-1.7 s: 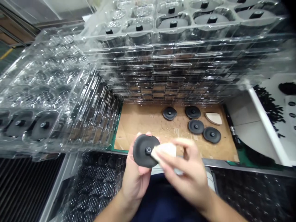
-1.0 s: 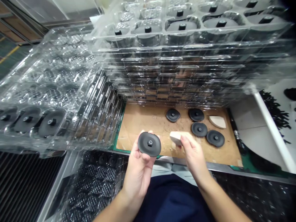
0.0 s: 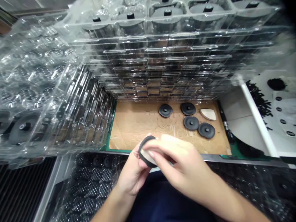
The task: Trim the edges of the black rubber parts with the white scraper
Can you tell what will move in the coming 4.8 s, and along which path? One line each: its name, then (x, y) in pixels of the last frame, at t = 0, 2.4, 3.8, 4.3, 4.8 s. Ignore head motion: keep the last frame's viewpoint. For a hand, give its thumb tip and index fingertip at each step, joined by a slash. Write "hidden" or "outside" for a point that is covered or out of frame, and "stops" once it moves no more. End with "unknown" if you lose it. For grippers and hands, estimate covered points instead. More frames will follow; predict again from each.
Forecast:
black oval rubber part: (147, 151) (139, 162) (146, 161) (155, 170) (141, 157)
white triangular scraper: (149, 154) (131, 150) (144, 145) (158, 131) (154, 135)
left hand: (154, 161)/(152, 138) (142, 163)/(144, 137) (154, 161)/(153, 141) (155, 167)/(166, 154) (124, 150)/(147, 139)
right hand: (148, 155)/(138, 156) (146, 149)/(130, 148) (159, 149)/(147, 148) (158, 131)/(150, 132) (163, 146)/(156, 147)

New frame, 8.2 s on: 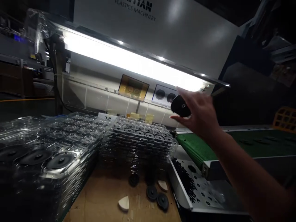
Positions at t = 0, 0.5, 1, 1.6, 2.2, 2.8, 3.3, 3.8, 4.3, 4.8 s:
black oval rubber part: (181, 106) (138, 220) (136, 215) (115, 186) (122, 182) (132, 178) (134, 185) (125, 187) (115, 188) (115, 188)
white triangular scraper: (124, 203) (124, 203) (124, 203) (123, 205) (123, 167) (135, 180) (139, 180) (141, 191) (137, 200) (118, 192)
right hand: (170, 119)/(172, 96) outside unknown

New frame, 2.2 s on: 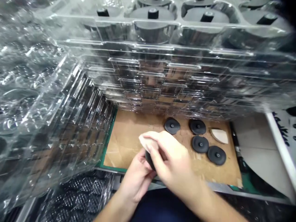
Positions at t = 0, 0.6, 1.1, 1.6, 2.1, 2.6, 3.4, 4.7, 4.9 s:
black oval rubber part: (150, 160) (170, 171) (176, 190) (156, 178) (137, 176) (135, 186) (150, 183) (177, 221) (169, 219)
white triangular scraper: (147, 144) (176, 186) (187, 191) (184, 159) (176, 161) (144, 216) (177, 176) (177, 181) (180, 176)
left hand: (155, 161)/(153, 144) (169, 183)/(165, 151) (178, 198)/(172, 162) (150, 184)/(150, 157) (132, 188)/(134, 156) (136, 204)/(129, 168) (149, 203)/(149, 163) outside/(176, 187) outside/(165, 179)
right hand: (153, 159)/(142, 154) (183, 193)/(171, 189) (200, 196)/(184, 181) (184, 161)/(177, 153) (175, 164)/(173, 155) (151, 206)/(140, 199) (173, 187)/(164, 172) (192, 205)/(170, 196) (183, 173)/(174, 165)

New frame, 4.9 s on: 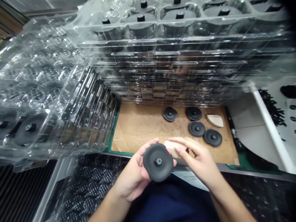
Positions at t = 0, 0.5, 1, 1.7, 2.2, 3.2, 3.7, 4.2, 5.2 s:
black oval rubber part: (158, 162) (159, 167) (159, 159) (159, 150) (155, 160) (157, 161) (154, 163) (152, 165) (154, 161)
white triangular scraper: (174, 147) (164, 157) (174, 153) (186, 148) (164, 178) (171, 147) (160, 152) (142, 144) (160, 150)
left hand: (148, 175)/(158, 142) (157, 176)/(170, 150) unknown
right hand: (175, 144)/(169, 139) (169, 158)/(152, 165) (168, 167)/(152, 171) (184, 149)/(177, 138) (169, 173)/(155, 168) (173, 145)/(167, 140) (168, 155)/(150, 156) (164, 157)/(146, 149) (170, 157)/(153, 153)

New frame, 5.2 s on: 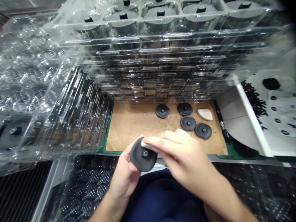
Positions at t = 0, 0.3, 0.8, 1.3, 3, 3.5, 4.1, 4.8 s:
black oval rubber part: (144, 155) (146, 154) (144, 150) (141, 148) hidden (142, 156) (144, 151) (143, 148)
white triangular scraper: (147, 144) (151, 143) (186, 144) hidden hidden (170, 140) (150, 146) (136, 149)
left hand: (143, 164)/(146, 138) (147, 167)/(148, 137) (149, 162)/(141, 134) (145, 155)/(146, 138) unknown
right hand: (156, 149)/(140, 147) (163, 156)/(148, 146) (184, 146)/(179, 131) (143, 164)/(129, 157) (151, 154)/(135, 155) (167, 146)/(159, 138) (160, 149)/(146, 144) (149, 148)/(138, 141)

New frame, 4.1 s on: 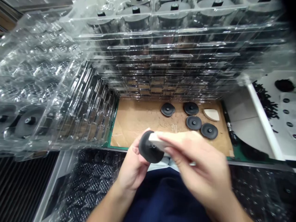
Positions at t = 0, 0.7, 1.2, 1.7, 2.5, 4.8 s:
black oval rubber part: (151, 147) (150, 144) (154, 151) (157, 153) (161, 155) hidden
white triangular scraper: (158, 142) (144, 144) (169, 158) (164, 143) (160, 132) (160, 132)
left hand: (151, 151)/(149, 131) (150, 143)/(151, 133) (156, 160)/(154, 135) unknown
right hand: (168, 146)/(154, 139) (156, 143)/(146, 137) (171, 156)/(159, 152) (162, 146)/(147, 150) (174, 143)/(166, 142) outside

